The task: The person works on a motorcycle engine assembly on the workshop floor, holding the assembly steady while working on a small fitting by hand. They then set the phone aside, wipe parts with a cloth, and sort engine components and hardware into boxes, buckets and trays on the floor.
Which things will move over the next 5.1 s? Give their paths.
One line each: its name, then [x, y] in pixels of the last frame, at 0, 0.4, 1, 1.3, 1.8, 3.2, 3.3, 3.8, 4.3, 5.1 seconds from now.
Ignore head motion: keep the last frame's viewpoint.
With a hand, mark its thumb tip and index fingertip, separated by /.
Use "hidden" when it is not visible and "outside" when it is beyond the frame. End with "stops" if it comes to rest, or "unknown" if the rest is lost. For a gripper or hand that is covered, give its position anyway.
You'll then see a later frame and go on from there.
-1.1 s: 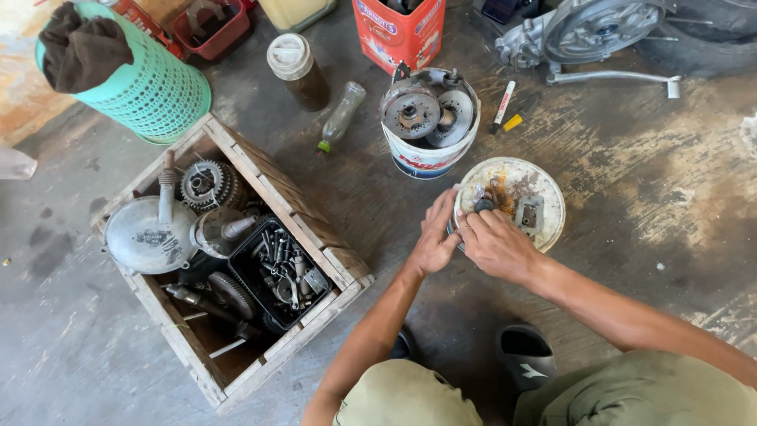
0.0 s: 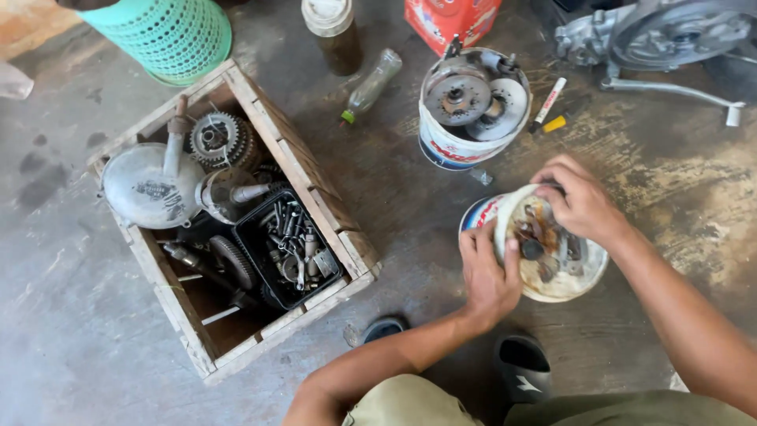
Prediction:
white paint bucket with rust-stained lid: [546, 244] [540, 235] [543, 242] [544, 247] [543, 245] [511, 220] [504, 217] [517, 197] [513, 193] [501, 212]
left hand: [513, 241]/[499, 217] [483, 208]/[497, 191] [485, 204]/[502, 191] [489, 207]/[505, 195] [491, 212]/[508, 198] [497, 167]/[459, 182] [499, 162]/[452, 174] [537, 145]/[489, 146] [529, 141]/[485, 142] [524, 151]/[488, 151]
right hand: [536, 188]/[534, 179] [529, 186]/[535, 174] [512, 202]/[530, 181] [513, 204]/[530, 184] [514, 198]/[528, 185] [581, 187]/[577, 166] [557, 234]/[569, 186] [494, 252]/[568, 196] [490, 252]/[561, 193] [532, 171]/[538, 167]

